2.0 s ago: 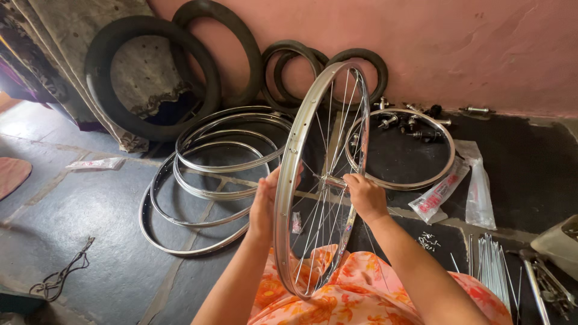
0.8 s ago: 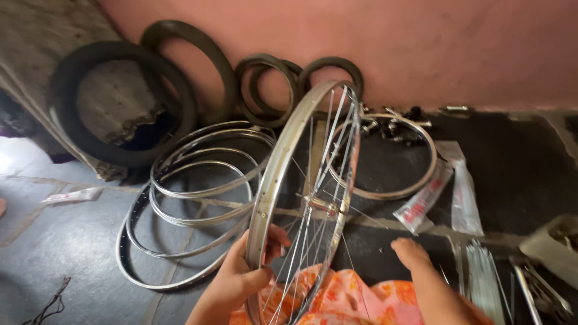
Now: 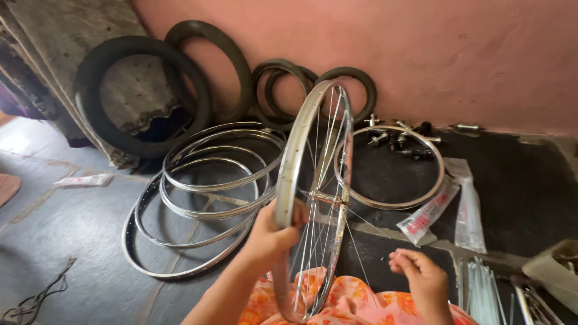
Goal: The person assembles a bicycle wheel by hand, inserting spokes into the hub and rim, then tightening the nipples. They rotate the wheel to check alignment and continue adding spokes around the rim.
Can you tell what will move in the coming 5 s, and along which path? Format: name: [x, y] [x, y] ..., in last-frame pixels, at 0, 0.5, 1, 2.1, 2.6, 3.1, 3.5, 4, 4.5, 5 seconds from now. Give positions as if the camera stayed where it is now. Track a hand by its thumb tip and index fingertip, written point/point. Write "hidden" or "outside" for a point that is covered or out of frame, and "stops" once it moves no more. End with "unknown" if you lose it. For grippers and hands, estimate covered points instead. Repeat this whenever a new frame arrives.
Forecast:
silver spoked bicycle wheel: [318, 198] [362, 210] [361, 209] [352, 215] [352, 215] [353, 213] [348, 213] stops
small metal spoke nipple: [391, 263] hidden hidden [392, 252] [392, 249] [391, 248] [384, 250] hidden hidden hidden
left hand: [293, 235]/[297, 219] [379, 251]/[402, 241] [404, 250]/[404, 252] [385, 244]/[388, 244] [387, 242]/[393, 241] [388, 243]/[393, 242] [379, 246]/[389, 239] [376, 248]/[386, 241] stops
right hand: [400, 258]/[397, 253] [373, 319]/[374, 312] outside/[374, 320] [400, 261]/[397, 248] [397, 255]/[396, 248] [394, 255]/[395, 247] [394, 271]/[387, 254] [404, 292]/[412, 268] [402, 301]/[412, 278] [379, 313]/[399, 295]

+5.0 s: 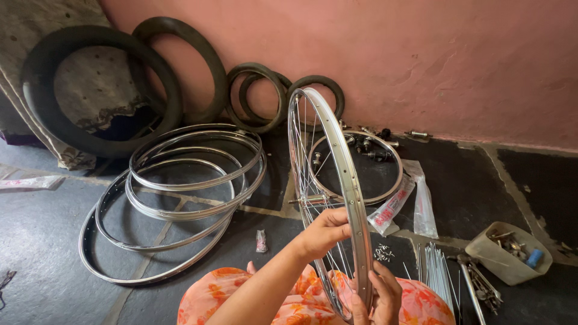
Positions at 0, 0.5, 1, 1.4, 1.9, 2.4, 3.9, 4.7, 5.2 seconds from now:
silver spoked bicycle wheel: [329, 200] [329, 200] [327, 201] [326, 201] [296, 195] [300, 192] [288, 181] [292, 182] [297, 185]
thin steel spoke: hidden hidden hidden hidden hidden hidden [354, 222] [329, 208] [310, 194]
left hand: [356, 230]/[363, 229] [357, 228]/[363, 233] [351, 231]/[359, 233] [352, 226]/[362, 228] [290, 238]/[291, 204] [258, 281]/[255, 254] [215, 200]/[221, 157] [217, 204]/[224, 160] [230, 215]/[235, 175]
right hand: [358, 293]/[375, 274] [357, 290]/[371, 273] [356, 292]/[368, 275] [352, 291]/[377, 269] [385, 250]/[381, 237] [444, 312]/[448, 306] [384, 229]/[366, 226] [373, 226]/[357, 225] [349, 207]/[347, 209]

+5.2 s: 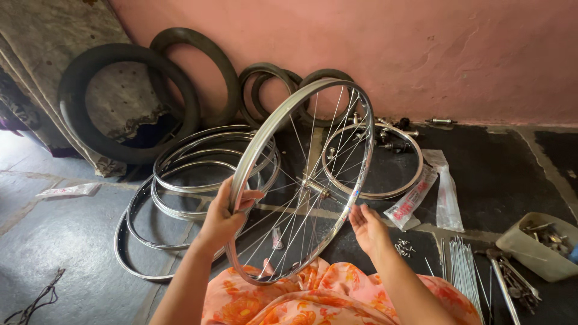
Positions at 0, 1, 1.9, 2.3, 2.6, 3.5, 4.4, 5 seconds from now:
silver spoked bicycle wheel: [305, 182] [321, 198] [308, 195] [306, 196] [312, 196] [318, 198] [297, 182] [300, 182]
thin steel spoke: [323, 190] [314, 192] [321, 159] [323, 162] [320, 170] hidden hidden hidden
left hand: [241, 214]/[243, 175] [281, 172]/[284, 173] [319, 128]/[292, 124] [308, 122]/[315, 116] [296, 142]/[303, 135] [294, 231]/[311, 202] [249, 216]/[270, 179] [251, 218]/[273, 184]
right hand: [364, 202]/[362, 204] [348, 201]/[350, 197] [335, 198]/[333, 197] [334, 198]/[332, 198] [337, 198]/[336, 198] [325, 197]/[317, 190] [394, 239]/[396, 243] [398, 236]/[401, 237]

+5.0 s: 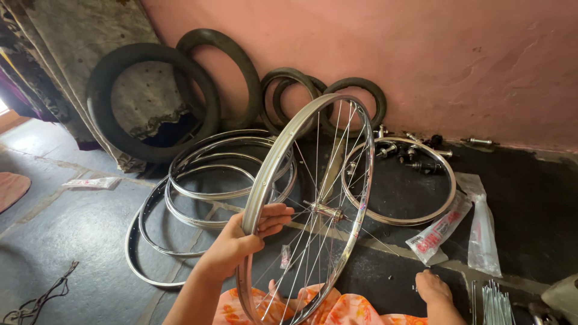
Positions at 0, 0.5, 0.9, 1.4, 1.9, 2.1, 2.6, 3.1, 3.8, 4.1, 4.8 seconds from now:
silver spoked bicycle wheel: [313, 209] [313, 209] [323, 212] [352, 228] [351, 226] [355, 225] [352, 232] stops
left hand: [256, 247]/[283, 208] [254, 253]/[284, 212] [307, 247]/[317, 234] [362, 260]/[390, 262] [383, 255]/[384, 257] [380, 264]/[387, 267] [384, 264]/[386, 267] [385, 258]/[392, 254] [388, 255]/[394, 255] [385, 262]/[389, 255] [383, 262]/[392, 257]
right hand: [420, 269]/[423, 269] [417, 274]/[415, 274] [392, 281]/[391, 269] outside outside outside outside [397, 278]/[394, 266] [397, 281]/[391, 269] [393, 285]/[389, 271] [409, 314]/[425, 286]

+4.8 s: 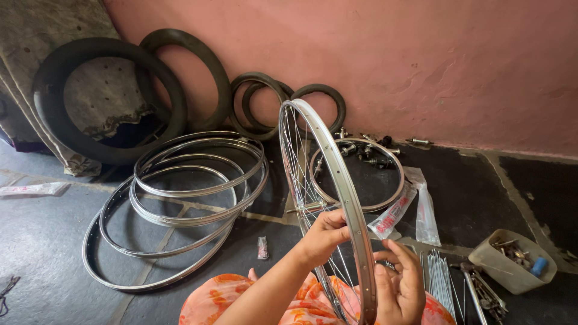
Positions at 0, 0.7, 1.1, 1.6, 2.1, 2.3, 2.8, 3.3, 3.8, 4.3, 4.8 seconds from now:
right hand: [378, 269]/[388, 243] [360, 239]/[360, 225] [373, 283]/[383, 263] [372, 285]/[380, 264] [374, 287]/[380, 267] [374, 288]/[379, 268] [372, 287]/[375, 269] [371, 287]/[371, 268] [366, 236]/[367, 223] [363, 244]/[361, 225] [366, 247]/[360, 226]

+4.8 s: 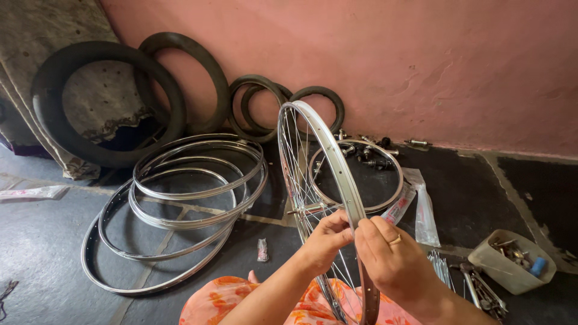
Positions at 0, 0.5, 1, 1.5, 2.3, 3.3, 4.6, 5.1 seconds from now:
silver spoked bicycle wheel: [325, 210] [323, 211] [329, 209] [328, 210] [317, 212] [305, 200] [297, 185] [298, 186]
left hand: [353, 232]/[356, 225] [352, 235]/[363, 226] [321, 184]/[321, 174] [334, 161]/[336, 159] [346, 203]/[317, 161] [253, 281]/[249, 244] [219, 189]/[226, 164] [220, 191]/[227, 166]
right hand: [365, 249]/[360, 228] [364, 245]/[368, 226] [376, 259]/[373, 242] [372, 268]/[369, 252] [355, 276]/[353, 259] outside/[461, 317] [369, 243]/[361, 231] [368, 242]/[362, 230]

